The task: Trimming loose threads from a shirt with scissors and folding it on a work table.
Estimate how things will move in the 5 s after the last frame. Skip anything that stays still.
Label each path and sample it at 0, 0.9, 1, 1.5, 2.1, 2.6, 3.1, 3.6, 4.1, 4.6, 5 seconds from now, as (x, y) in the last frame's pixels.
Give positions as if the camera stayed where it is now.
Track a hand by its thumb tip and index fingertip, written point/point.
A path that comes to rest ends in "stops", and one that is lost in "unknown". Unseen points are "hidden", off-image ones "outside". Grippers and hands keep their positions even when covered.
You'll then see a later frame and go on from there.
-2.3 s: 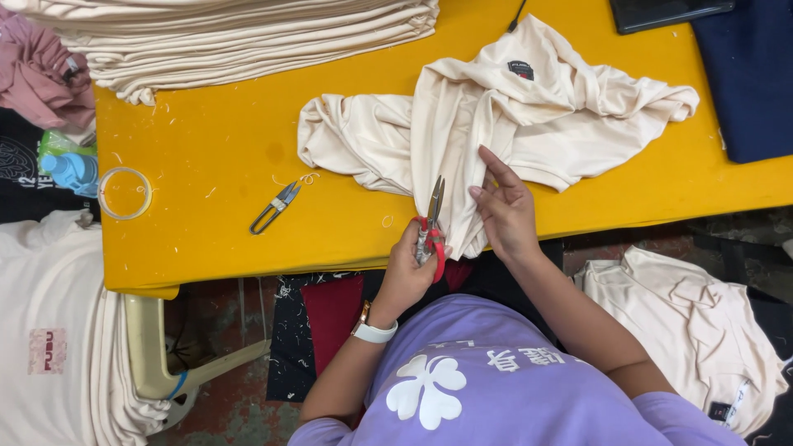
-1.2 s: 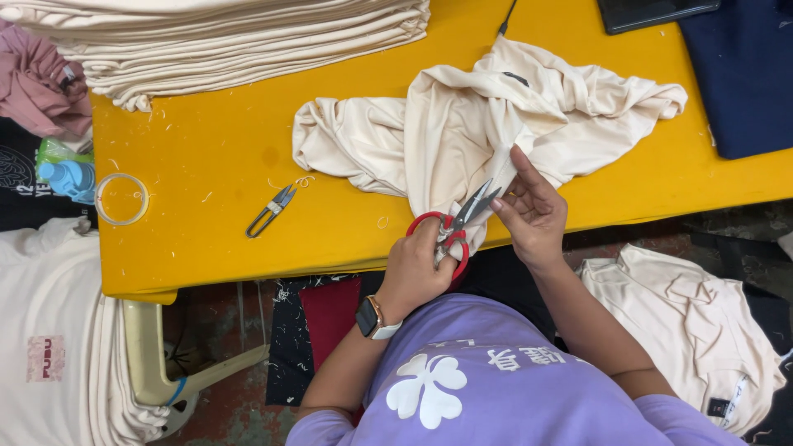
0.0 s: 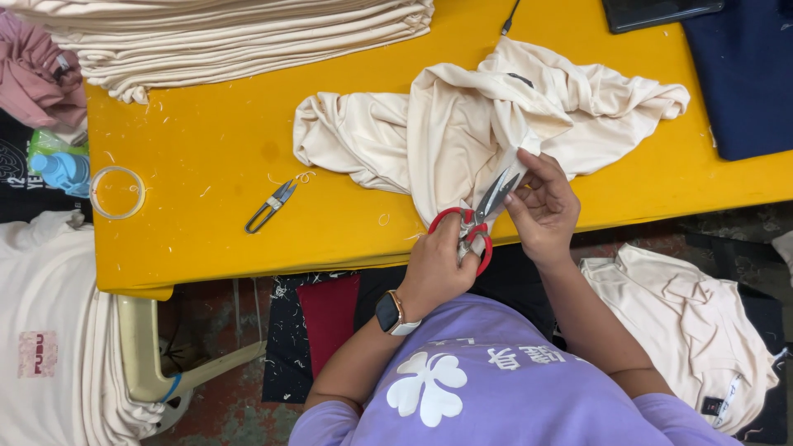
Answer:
left hand: (468, 253)/(466, 227) (470, 252)/(472, 226) (469, 254)/(473, 230) (471, 250)/(472, 221) (476, 251)/(475, 225) (481, 248)/(478, 223) (479, 250)/(477, 225) (476, 247)/(475, 211) (471, 253)/(471, 223) (476, 247)/(480, 226) (467, 255)/(467, 230)
right hand: (504, 193)/(524, 154) (506, 195)/(527, 155) (512, 191)/(528, 159) (504, 194)/(525, 152) (504, 197)/(526, 152) (507, 197)/(529, 153) (508, 194)/(531, 152) (508, 193)/(536, 144) (512, 194)/(547, 141) (516, 190)/(546, 144) (524, 188)/(543, 152)

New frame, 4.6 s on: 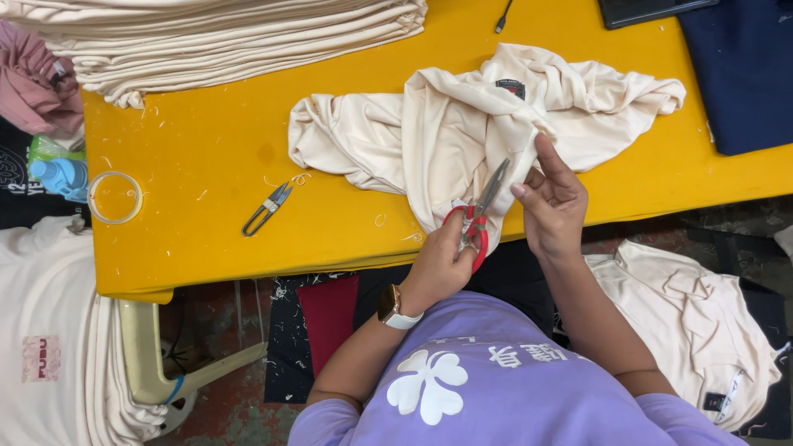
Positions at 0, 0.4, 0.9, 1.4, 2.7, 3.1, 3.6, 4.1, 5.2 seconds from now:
red-handled scissors: (478, 212) (470, 218) (486, 214) (486, 213) (461, 229) (466, 231) (467, 233) (479, 221) (486, 216)
left hand: (471, 246)/(475, 226) (463, 255)/(462, 230) (475, 251)/(476, 223) (478, 251)/(484, 222) (456, 261)/(451, 235) (452, 265)/(453, 243) (451, 267)/(453, 246) (464, 256)/(464, 229) (471, 256)/(474, 229)

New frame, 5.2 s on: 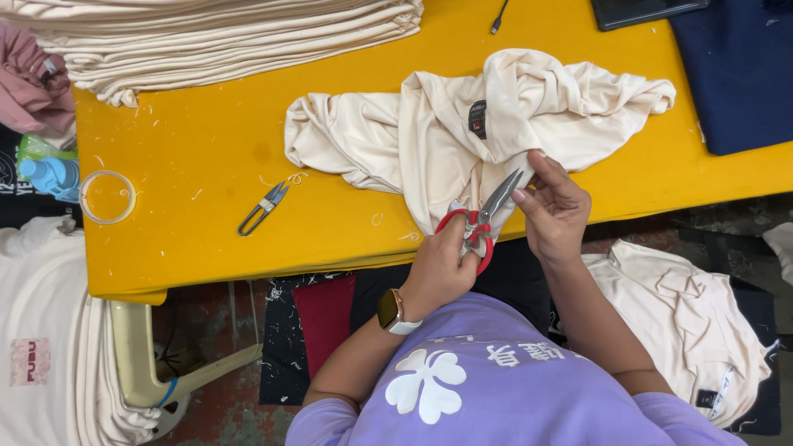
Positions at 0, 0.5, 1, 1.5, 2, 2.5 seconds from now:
red-handled scissors: (483, 216) (486, 212) (517, 56) (545, 78) (508, 187) (477, 216)
left hand: (468, 255)/(471, 229) (479, 252)/(480, 223) (525, 90)/(527, 54) (523, 117)/(534, 74) (514, 206)/(503, 170) (485, 238)/(481, 216)
right hand: (513, 194)/(537, 155) (507, 198)/(539, 147) (522, 210)/(531, 154) (550, 203)/(559, 153) (517, 206)/(551, 154) (522, 196)/(548, 148)

